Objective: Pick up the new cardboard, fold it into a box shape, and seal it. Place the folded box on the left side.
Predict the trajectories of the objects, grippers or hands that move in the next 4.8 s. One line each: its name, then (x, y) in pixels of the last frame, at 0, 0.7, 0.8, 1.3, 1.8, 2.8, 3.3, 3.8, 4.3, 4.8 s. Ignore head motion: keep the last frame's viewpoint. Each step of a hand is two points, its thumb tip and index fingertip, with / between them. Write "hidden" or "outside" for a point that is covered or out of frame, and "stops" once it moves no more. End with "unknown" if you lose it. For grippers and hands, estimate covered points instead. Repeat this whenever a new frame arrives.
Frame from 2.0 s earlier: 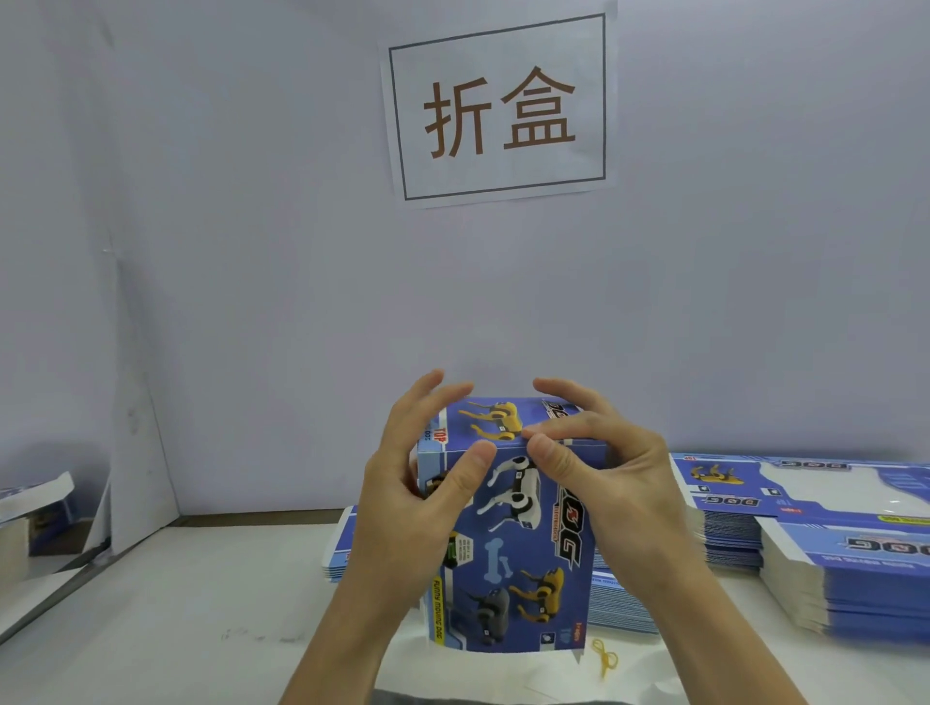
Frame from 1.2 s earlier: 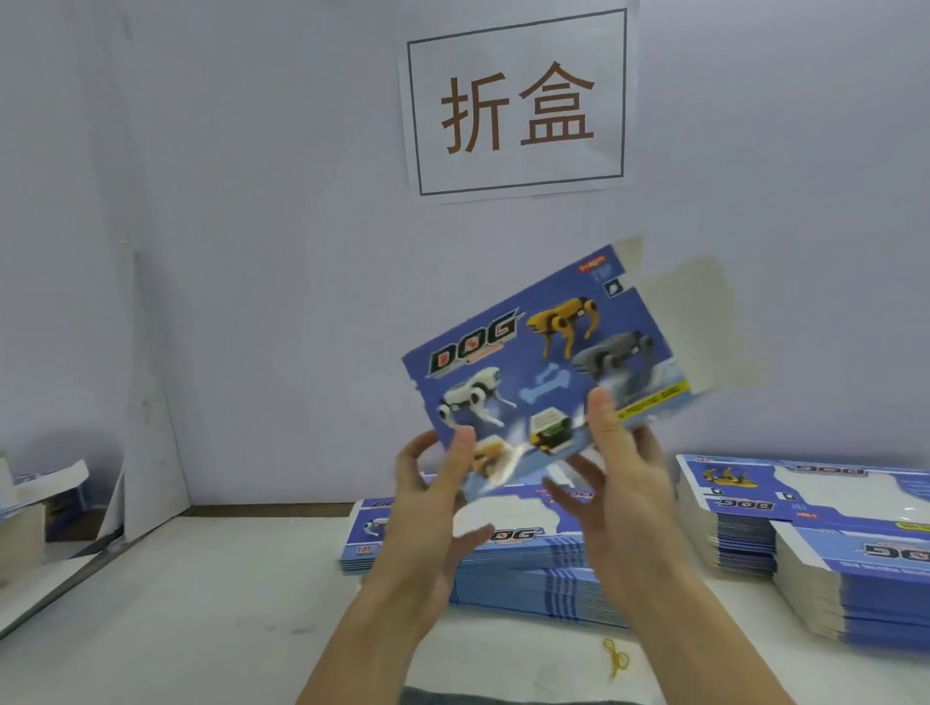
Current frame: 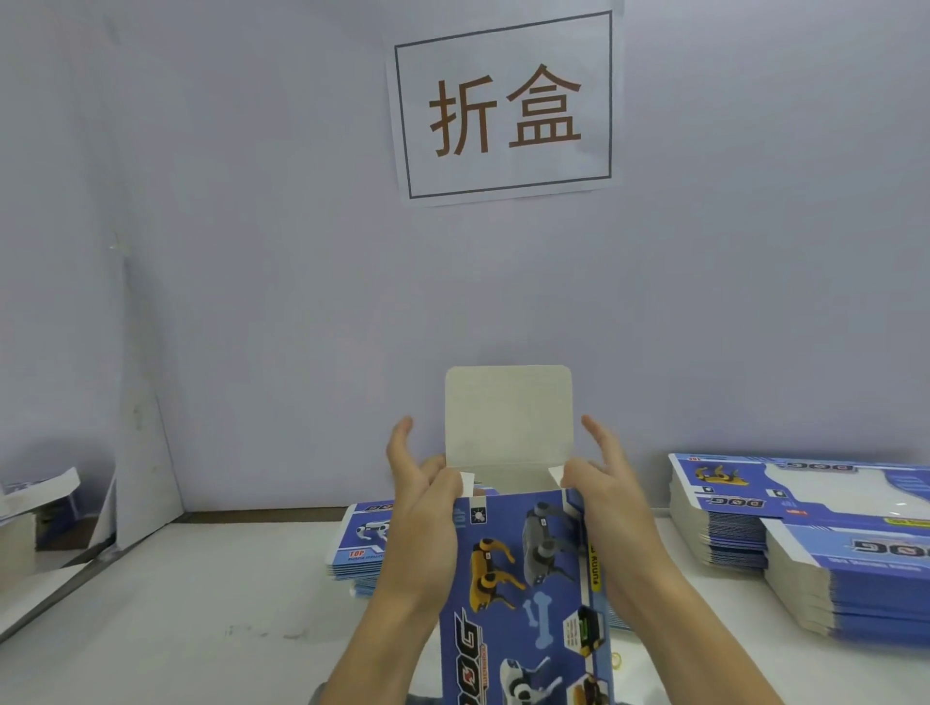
blue robot dog cardboard box: (526, 581) (519, 584) (519, 582) (521, 578) (536, 519) hidden hidden hidden hidden hidden
blue robot dog cardboard box: (366, 532) (366, 532) (366, 532) (366, 532) (417, 526) (479, 520) (569, 482) (534, 437) (536, 463) (552, 403)
left hand: (451, 458)/(439, 416) (472, 471)/(468, 454) (467, 476)/(463, 450) (470, 461)/(474, 456) (470, 531)/(482, 471) (454, 539)/(457, 519) (582, 545)/(563, 531) (487, 463)/(442, 420) (551, 466)/(490, 424) (572, 475)/(508, 388)
right hand: (552, 466)/(552, 414) (546, 469)/(530, 455) (550, 466)/(536, 449) (553, 447)/(545, 453) (714, 449)/(677, 432) (615, 508)/(598, 500) (584, 481)/(577, 481) (575, 442)/(616, 370) (548, 431)/(607, 367) (478, 424)/(541, 367)

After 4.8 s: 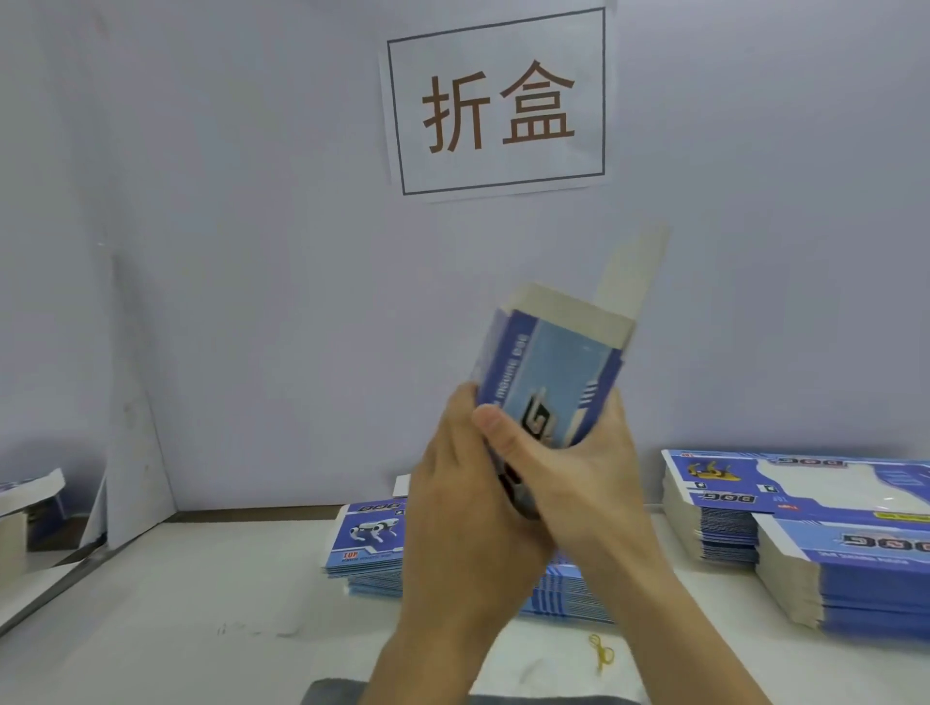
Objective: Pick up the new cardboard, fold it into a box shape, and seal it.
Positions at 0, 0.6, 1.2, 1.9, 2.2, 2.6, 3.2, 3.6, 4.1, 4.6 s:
blue robot dog cardboard box: (545, 400) (509, 485) (514, 521) (515, 525) (506, 531) (510, 528) (518, 542) (515, 543) stops
left hand: (564, 471)/(501, 384) (484, 437)/(463, 385) (496, 432)/(422, 349) (432, 420)/(411, 369) (412, 409)/(438, 399) (434, 440)/(458, 411) (469, 427)/(463, 412) (462, 397)/(455, 403) (475, 466)/(477, 431) (471, 436)/(481, 418)
right hand: (470, 420)/(534, 363) (550, 475)/(532, 401) (510, 462)/(570, 354) (548, 421)/(557, 366) (594, 400)/(546, 409) (564, 442)/(533, 420) (553, 417)/(544, 407) (539, 398)/(545, 412) (542, 421)/(536, 427) (538, 434)/(529, 401)

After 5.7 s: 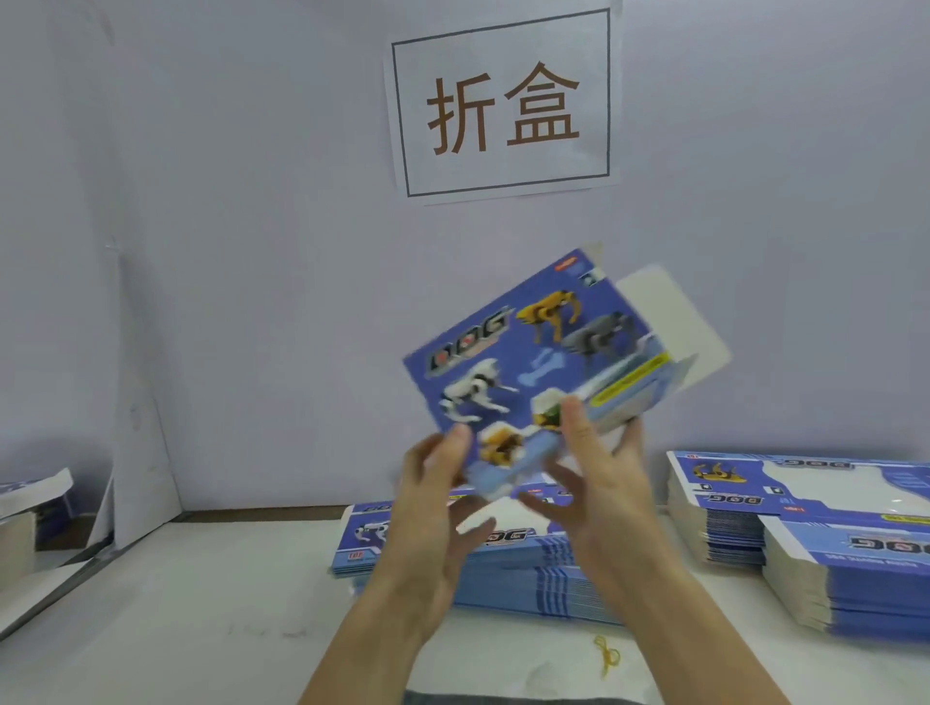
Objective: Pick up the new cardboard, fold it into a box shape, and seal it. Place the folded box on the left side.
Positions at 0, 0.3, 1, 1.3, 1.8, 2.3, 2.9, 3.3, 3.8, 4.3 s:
blue robot dog cardboard box: (545, 371) (500, 481) (513, 530) (519, 554) (514, 575) (510, 578) (526, 539) (521, 555) (41, 398) hidden
blue robot dog cardboard box: (494, 520) (494, 520) (494, 520) (494, 520) (494, 520) (494, 520) (494, 520) (494, 520) (494, 520) (477, 468)
left hand: (478, 424)/(475, 438) (441, 421)/(416, 391) (483, 435)/(465, 408) (447, 418)/(457, 457) (427, 443)/(452, 422) (455, 481)/(457, 461) (517, 530)/(471, 440) (453, 543)/(465, 479) (444, 526)/(426, 477) (441, 513)/(447, 516)
right hand: (560, 403)/(576, 379) (540, 485)/(568, 381) (537, 434)/(550, 369) (571, 414)/(536, 453) (558, 461)/(533, 445) (526, 468)/(526, 457) (622, 425)/(603, 424) (733, 497)/(704, 474) (667, 491)/(642, 473) (569, 490)/(549, 519)

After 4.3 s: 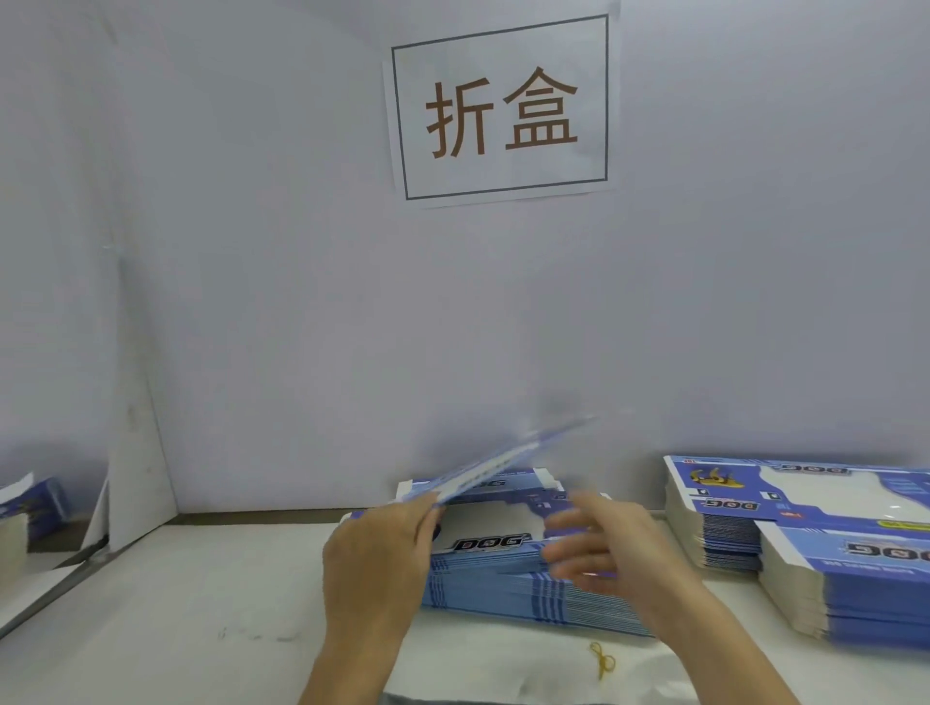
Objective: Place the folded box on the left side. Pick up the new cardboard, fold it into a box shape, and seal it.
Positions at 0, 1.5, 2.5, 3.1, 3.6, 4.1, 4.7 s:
blue robot dog cardboard box: (472, 472) (459, 444) (523, 428) (515, 483) (480, 507) (499, 534) (502, 536)
left hand: (436, 517)/(442, 520) (486, 437)/(425, 400) (485, 440)/(404, 349) (521, 415)/(423, 339) (480, 413)/(456, 368) (415, 403)/(434, 395) (432, 397)/(432, 400)
right hand: (565, 494)/(544, 523) (555, 411)/(599, 357) (572, 396)/(570, 381) (564, 407)/(606, 314) (530, 418)/(547, 336) (547, 395)/(541, 387) (580, 383)/(537, 395)

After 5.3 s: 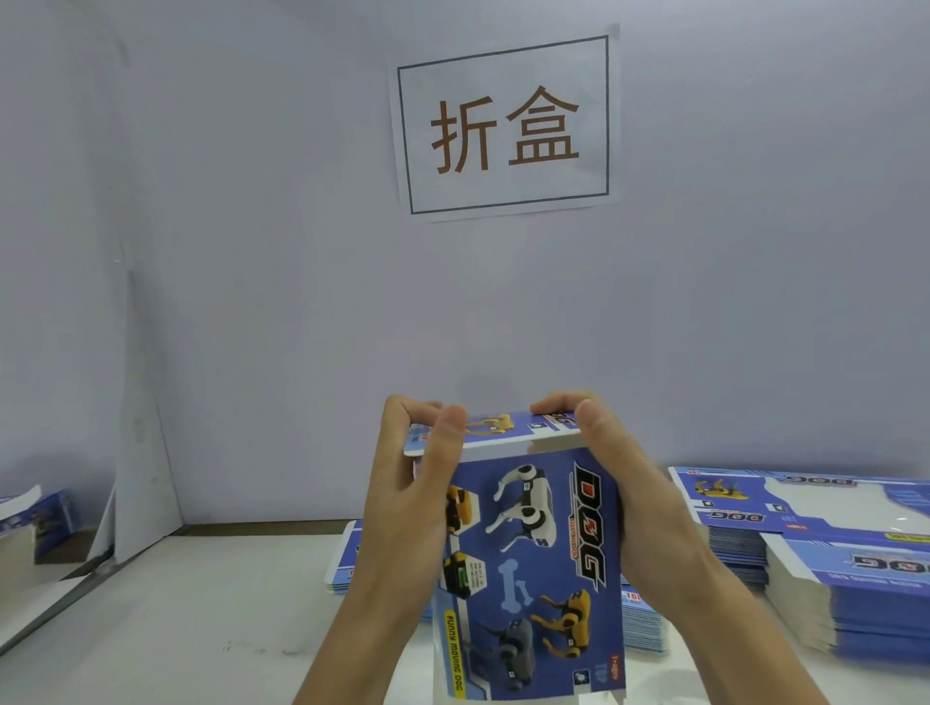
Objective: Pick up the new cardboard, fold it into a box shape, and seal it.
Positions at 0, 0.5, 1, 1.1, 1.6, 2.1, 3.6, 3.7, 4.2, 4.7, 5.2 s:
blue robot dog cardboard box: (526, 560) (518, 555) (502, 558) (502, 559) (508, 556) (499, 558) (505, 561) (501, 562) (497, 556) (404, 413) (537, 488)
left hand: (460, 421)/(454, 429) (489, 452)/(473, 414) (474, 411)/(455, 401) (464, 403)/(454, 410) (477, 443)/(461, 420) (459, 411)/(449, 422) (474, 472)/(488, 444) (478, 452)/(488, 437) (463, 455)/(482, 422) (284, 447)/(305, 449) (443, 429)/(405, 396)
right hand: (568, 429)/(529, 424) (561, 450)/(542, 417) (553, 416)/(526, 414) (545, 407)/(527, 418) (524, 431)/(532, 418) (535, 412)/(527, 423) (549, 438)/(540, 437) (530, 452)/(532, 428) (530, 436)/(529, 433) (440, 473)/(461, 479) (571, 482)/(628, 365)

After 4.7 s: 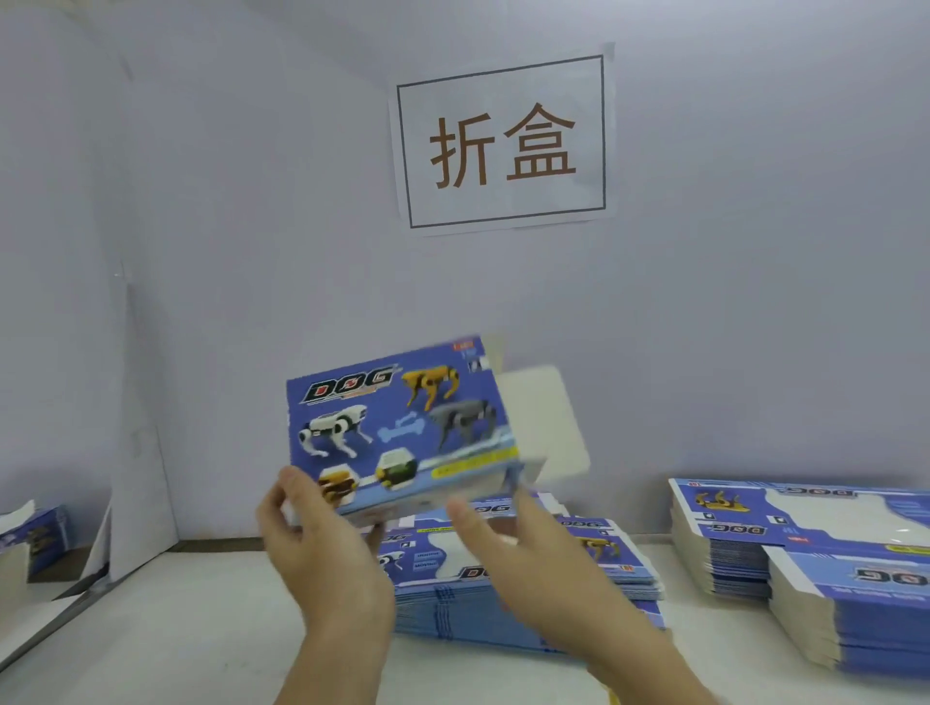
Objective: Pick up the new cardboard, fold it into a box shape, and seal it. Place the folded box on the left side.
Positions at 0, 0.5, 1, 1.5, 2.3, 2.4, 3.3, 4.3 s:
blue robot dog cardboard box: (404, 429) (538, 506) (521, 583) (511, 616) (511, 617) (508, 612) (118, 361) (145, 516)
blue robot dog cardboard box: (472, 541) (472, 541) (472, 541) (472, 541) (472, 541) (472, 541) (472, 541) (543, 505)
left hand: (283, 464)/(305, 466) (444, 446)/(405, 411) (479, 483)/(472, 450) (446, 504)/(448, 465) (464, 507)/(465, 481) (458, 499)/(459, 479) (257, 434)/(240, 423) (541, 572)/(526, 547)
right hand: (441, 490)/(462, 495) (572, 499)/(628, 379) (546, 477)/(538, 421) (543, 496)/(536, 471) (530, 492)/(532, 496) (536, 493)/(532, 490) (654, 502)/(633, 482) (555, 533)/(546, 528)

